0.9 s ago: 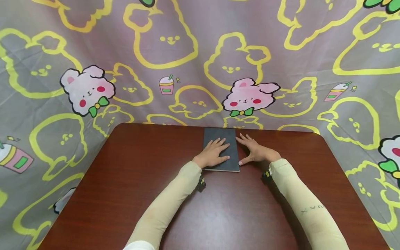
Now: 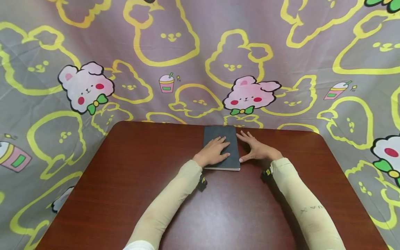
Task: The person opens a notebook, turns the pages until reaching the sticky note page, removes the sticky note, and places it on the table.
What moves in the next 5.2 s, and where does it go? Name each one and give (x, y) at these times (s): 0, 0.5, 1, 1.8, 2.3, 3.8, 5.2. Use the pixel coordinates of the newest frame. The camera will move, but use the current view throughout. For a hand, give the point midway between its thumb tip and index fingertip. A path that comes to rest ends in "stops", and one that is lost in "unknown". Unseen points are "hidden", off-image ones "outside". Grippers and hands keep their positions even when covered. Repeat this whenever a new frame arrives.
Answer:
dark gray notebook with white pages: (221, 148) (221, 147) (220, 145) (218, 147) (216, 147) (206, 146) (205, 148)
left hand: (230, 149) (226, 146) (226, 142) (224, 128) (217, 128) (183, 131) (192, 144)

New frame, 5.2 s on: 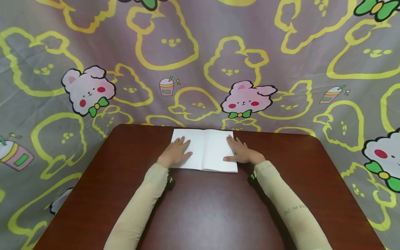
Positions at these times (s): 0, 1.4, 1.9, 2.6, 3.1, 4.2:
left hand: (190, 146) (199, 149) (198, 149) (198, 150) (204, 158) (212, 163)

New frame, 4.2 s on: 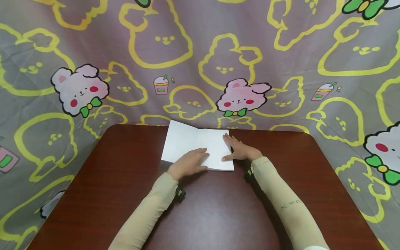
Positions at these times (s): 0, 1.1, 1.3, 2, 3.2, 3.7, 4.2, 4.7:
left hand: (208, 161) (199, 161) (198, 160) (194, 155) (179, 150) (168, 158) (162, 163) (164, 166)

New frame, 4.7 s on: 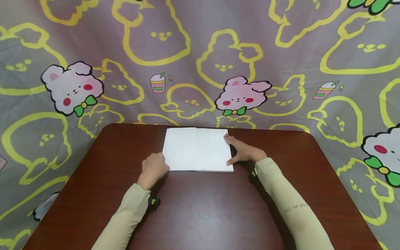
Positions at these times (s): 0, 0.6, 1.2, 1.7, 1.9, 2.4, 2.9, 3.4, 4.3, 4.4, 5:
left hand: (161, 167) (161, 166) (188, 148) (197, 146) (196, 146) (195, 147) (195, 147) (195, 147) (197, 151) (198, 153) (203, 161)

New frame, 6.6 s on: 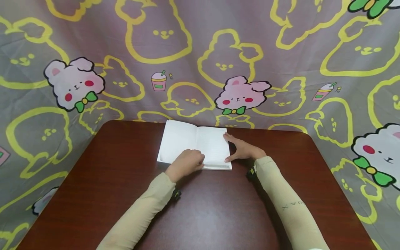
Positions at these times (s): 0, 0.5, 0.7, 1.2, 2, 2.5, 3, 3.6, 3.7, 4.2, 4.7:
left hand: (200, 165) (196, 163) (195, 164) (192, 162) (184, 150) (179, 150) (168, 154) (160, 163) (160, 164) (160, 166) (166, 156)

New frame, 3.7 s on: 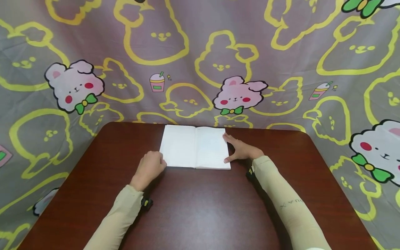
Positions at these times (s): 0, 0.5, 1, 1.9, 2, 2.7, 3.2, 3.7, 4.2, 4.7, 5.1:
left hand: (159, 164) (159, 167) (165, 156) (191, 145) (191, 145) unknown

